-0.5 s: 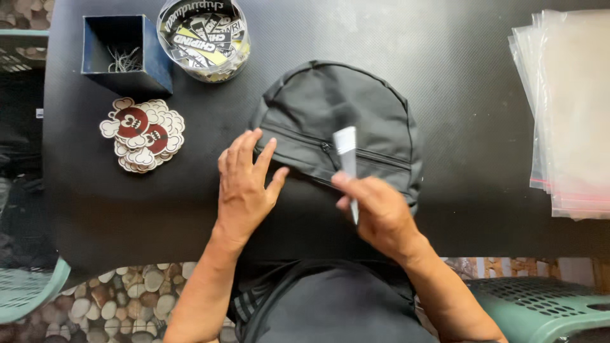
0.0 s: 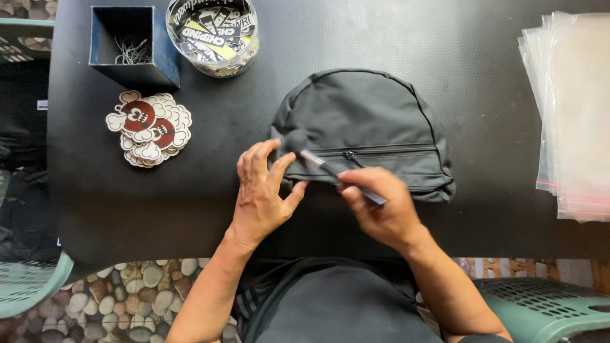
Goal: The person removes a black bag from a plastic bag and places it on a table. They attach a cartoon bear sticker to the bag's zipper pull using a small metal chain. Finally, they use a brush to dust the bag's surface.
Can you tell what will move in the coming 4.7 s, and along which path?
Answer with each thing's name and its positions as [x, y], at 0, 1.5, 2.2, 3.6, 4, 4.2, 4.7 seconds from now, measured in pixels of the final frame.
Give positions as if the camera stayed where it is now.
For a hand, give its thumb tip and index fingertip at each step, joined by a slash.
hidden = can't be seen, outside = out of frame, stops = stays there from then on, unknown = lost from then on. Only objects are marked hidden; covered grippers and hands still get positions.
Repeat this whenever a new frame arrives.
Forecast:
black zippered waist bag: [360, 133] [358, 133] [358, 132] [368, 131] [369, 129] [369, 131] [394, 150]
black dusting brush: [329, 170] [381, 207] [378, 154] [516, 130] stops
left hand: [303, 181]/[292, 156] [295, 178]/[288, 149] [298, 180]/[286, 147] [303, 180]/[293, 152] [302, 193]/[293, 156] [295, 195]/[290, 167] [274, 131]/[260, 104]
right hand: [345, 191]/[342, 177] [406, 217]/[396, 208] [404, 155]/[391, 152] [461, 162]/[465, 135] [450, 166]/[462, 130] [444, 160]/[458, 141] [528, 128]/[553, 124]

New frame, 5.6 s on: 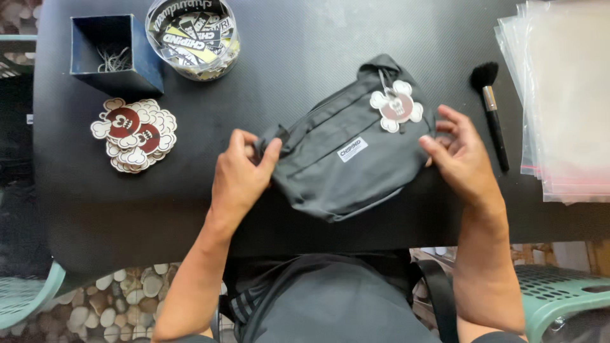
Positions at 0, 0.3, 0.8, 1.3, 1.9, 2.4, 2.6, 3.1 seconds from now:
black zippered waist bag: [349, 148] [359, 129] [359, 128] [359, 129] [358, 127] [360, 128] [360, 129] [365, 132]
black dusting brush: [493, 113] [493, 113] [490, 96] [356, 187] [410, 199] [426, 125] [423, 144] [498, 114]
left hand: [278, 142]/[255, 145] [309, 197]/[282, 180] [311, 205]/[308, 172] [313, 201]/[298, 164] [313, 200]/[299, 166] [312, 203]/[300, 166] [314, 202]/[302, 166] [314, 206]/[306, 166]
right hand: [427, 138]/[449, 106] [446, 121]/[463, 100] [495, 118]/[499, 111] [384, 209]/[366, 187] [448, 215]/[428, 196] [442, 150]/[440, 133] [451, 168]/[442, 168] [505, 142]/[510, 146]

